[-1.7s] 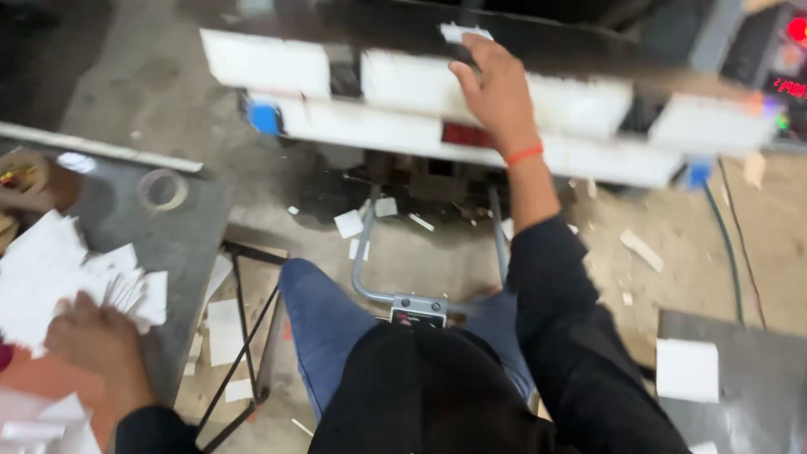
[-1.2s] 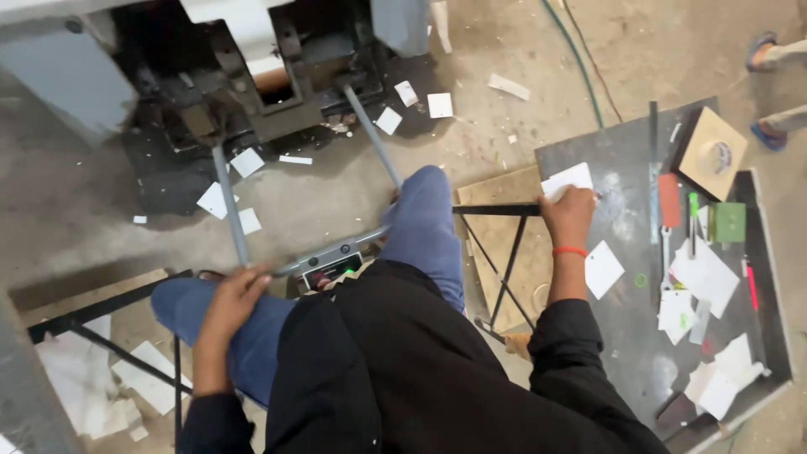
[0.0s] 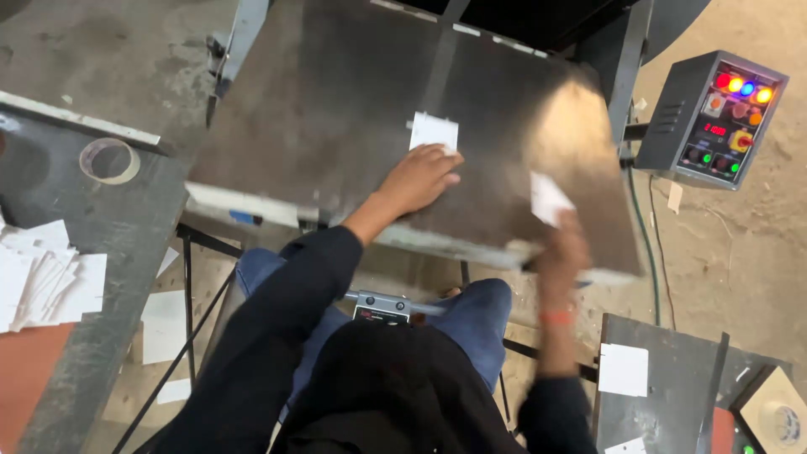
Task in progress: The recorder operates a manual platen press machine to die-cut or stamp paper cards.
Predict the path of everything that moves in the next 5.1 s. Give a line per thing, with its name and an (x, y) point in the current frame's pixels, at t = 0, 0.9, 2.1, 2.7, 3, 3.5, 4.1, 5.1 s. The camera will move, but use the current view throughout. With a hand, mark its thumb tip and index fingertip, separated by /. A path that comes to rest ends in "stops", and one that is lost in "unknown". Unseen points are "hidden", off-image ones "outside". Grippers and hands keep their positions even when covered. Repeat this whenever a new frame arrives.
white paper card: (434, 134) (20, 279) hidden hidden hidden hidden hidden hidden
white paper card: (550, 201) (479, 31) hidden (414, 183) (267, 261) (12, 269) hidden hidden
white paper card: (623, 370) (623, 370) (630, 378) (437, 178) (415, 166) hidden hidden (441, 128)
white paper card: hidden hidden hidden (627, 382) (627, 382) (627, 382) (646, 369) (587, 228)
left hand: (454, 191)/(455, 171) (62, 311)/(42, 295) (359, 267)/(362, 260) (432, 244)/(429, 198) (268, 284)/(275, 268) (40, 290)/(22, 274) (361, 300)/(360, 284) (460, 209)/(467, 197)
right hand: (561, 240)/(564, 217) (467, 88)/(474, 70) (626, 392)/(632, 394) (455, 202)/(449, 184) (425, 186)/(416, 171) (490, 107)/(495, 92) (620, 372)/(640, 381) (596, 264)/(598, 244)

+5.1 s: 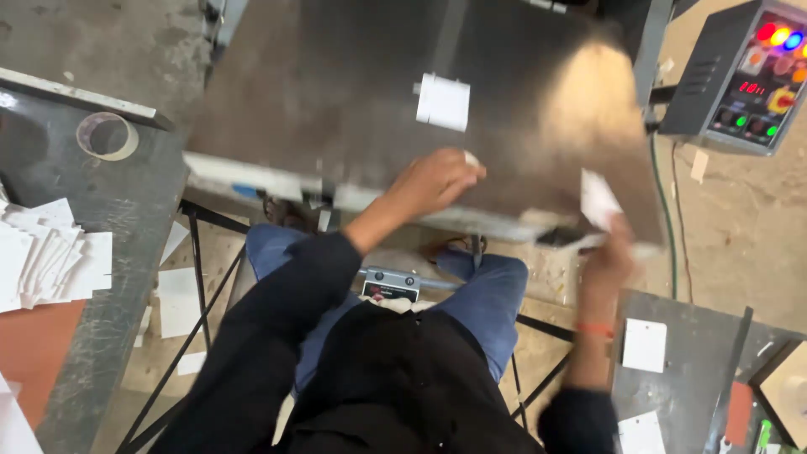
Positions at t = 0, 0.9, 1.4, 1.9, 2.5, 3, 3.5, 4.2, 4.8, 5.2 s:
white paper card: (443, 102) (33, 253) hidden hidden hidden hidden hidden hidden hidden hidden
white paper card: (600, 202) hidden hidden hidden (460, 103) (272, 238) (53, 260) hidden hidden hidden
white paper card: (644, 344) (644, 344) (659, 347) (664, 337) (622, 222) (420, 137) hidden hidden hidden (451, 130)
white paper card: hidden hidden hidden hidden (650, 353) (650, 353) (650, 353) (651, 337) (733, 350) (487, 151)
left hand: (466, 188)/(473, 174) (49, 293)/(15, 278) (307, 238)/(301, 230) (363, 264)/(363, 249) (469, 193)/(476, 186) (277, 263)/(282, 245) (54, 295)/(43, 280) (362, 280)/(363, 270) (398, 251)/(405, 243) (463, 197)/(458, 156)
right hand: (610, 239)/(613, 219) (430, 95)/(433, 80) (630, 350)/(649, 361) (646, 334)/(654, 347) (622, 252)/(627, 233) (434, 155)/(425, 141) (489, 119)/(492, 102) (626, 342)/(647, 344) (716, 344)/(715, 332) (502, 185)/(497, 160)

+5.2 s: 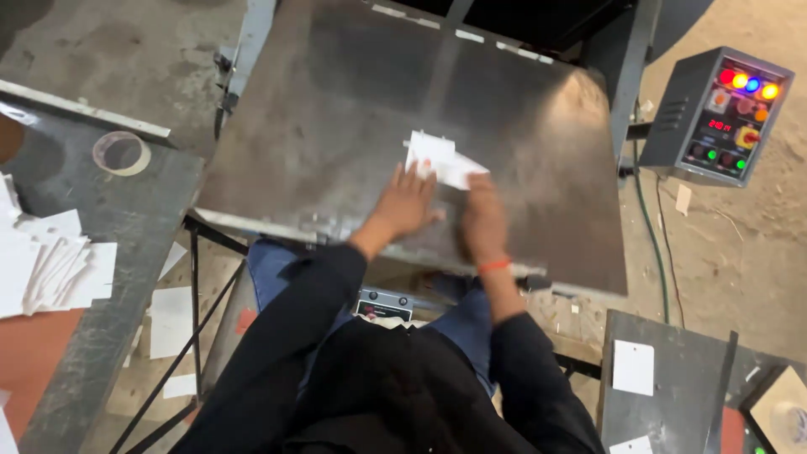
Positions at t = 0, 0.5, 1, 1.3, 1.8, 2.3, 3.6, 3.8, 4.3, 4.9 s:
white paper card: (427, 151) (79, 231) hidden hidden hidden hidden hidden hidden hidden hidden
white paper card: (462, 172) (427, 143) hidden hidden hidden (458, 79) hidden hidden hidden hidden
white paper card: (633, 367) (633, 367) (633, 367) (618, 350) (626, 363) (678, 312) hidden hidden hidden (441, 112)
white paper card: hidden hidden hidden hidden hidden (640, 383) (640, 383) (643, 373) (651, 377) (659, 265)
left hand: (443, 216)/(438, 179) (176, 274)/(176, 265) (134, 278)/(139, 266) (247, 267)/(246, 255) (326, 283)/(324, 275) (413, 240)/(407, 236) unknown
right hand: (478, 205)/(473, 183) (412, 163)/(426, 156) (562, 262)/(598, 257) (583, 359)/(637, 347) (608, 376)/(619, 376) (666, 336)/(665, 321) (603, 322)/(614, 317) (605, 377)/(629, 390) (622, 385)/(632, 380) (662, 299)/(661, 281)

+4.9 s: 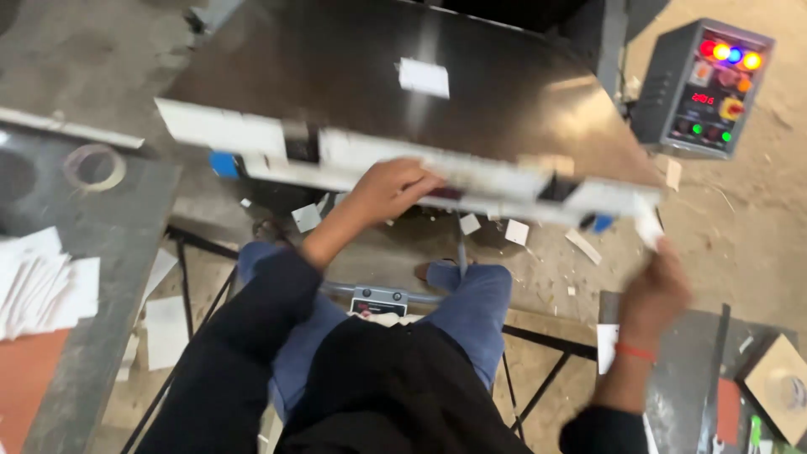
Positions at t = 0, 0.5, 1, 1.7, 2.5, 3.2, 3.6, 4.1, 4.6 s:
white paper card: (424, 78) (324, 252) (26, 279) hidden hidden hidden hidden hidden hidden
white paper card: (648, 224) (406, 161) hidden hidden (433, 44) (184, 220) (14, 290) hidden hidden
white paper card: (609, 348) (609, 348) (609, 348) (621, 336) (678, 271) (420, 126) hidden hidden hidden
white paper card: hidden hidden hidden hidden (617, 346) (617, 346) (617, 346) (636, 352) (638, 343)
left hand: (430, 186)/(437, 181) (323, 277)/(332, 258) (32, 305)/(22, 307) (347, 270)/(347, 261) (412, 213)/(421, 208) (191, 256)/(193, 237) (34, 334)/(18, 329) (341, 272)/(335, 261) (356, 276)/(357, 263)
right hand: (653, 259)/(652, 242) (415, 184)/(405, 171) (429, 53)/(438, 29) (610, 344)/(629, 344) (685, 310)/(680, 293) (421, 148)/(419, 135) (447, 107)/(452, 96) (616, 358)/(636, 364) (623, 346)/(626, 355)

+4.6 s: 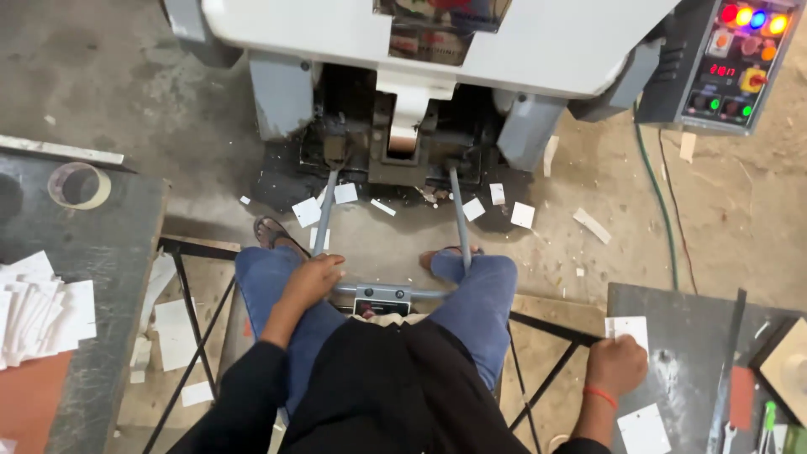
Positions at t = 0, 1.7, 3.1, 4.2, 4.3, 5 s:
white paper card: (627, 335) hidden (426, 85) hidden hidden hidden
white paper card: hidden (649, 375) (602, 195) hidden hidden hidden
right hand: (613, 338)/(616, 346) (500, 214)/(501, 203) (598, 234)/(603, 207) (500, 146)/(501, 136) (645, 213)/(619, 206) (588, 340)/(609, 346)

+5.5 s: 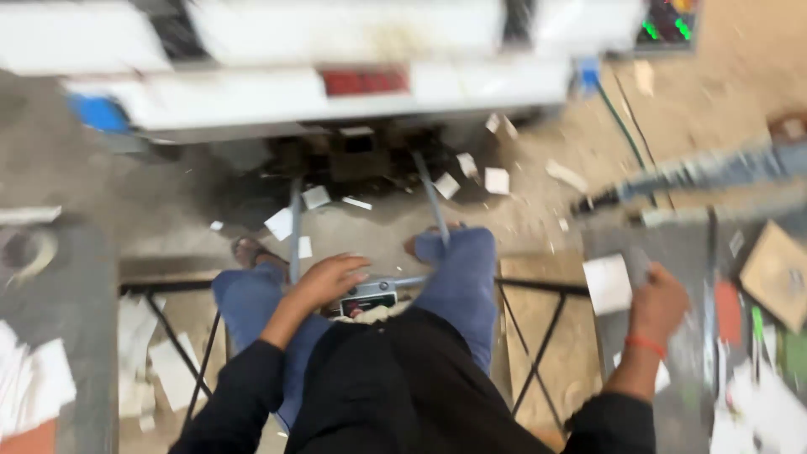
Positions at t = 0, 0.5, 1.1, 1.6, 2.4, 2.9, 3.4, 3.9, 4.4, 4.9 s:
white paper card: (643, 265) (343, 167) (327, 37) hidden hidden (354, 162) (65, 339) hidden hidden hidden
white paper card: (608, 284) (608, 284) (608, 284) (608, 284) (619, 291) (475, 164) (361, 119) hidden hidden hidden
white paper card: hidden hidden hidden hidden hidden (618, 296) (618, 296) (618, 296) (611, 291) (624, 280)
left hand: (364, 279)/(369, 263) (377, 262)/(362, 208) unknown
right hand: (651, 280)/(649, 264) (381, 181)/(367, 164) (327, 70)/(338, 33) (613, 196)/(563, 192) (602, 300)/(618, 300) (504, 189)/(493, 180) (374, 135)/(367, 126) (411, 125)/(404, 109) (599, 301)/(620, 307) (648, 287)/(648, 285)

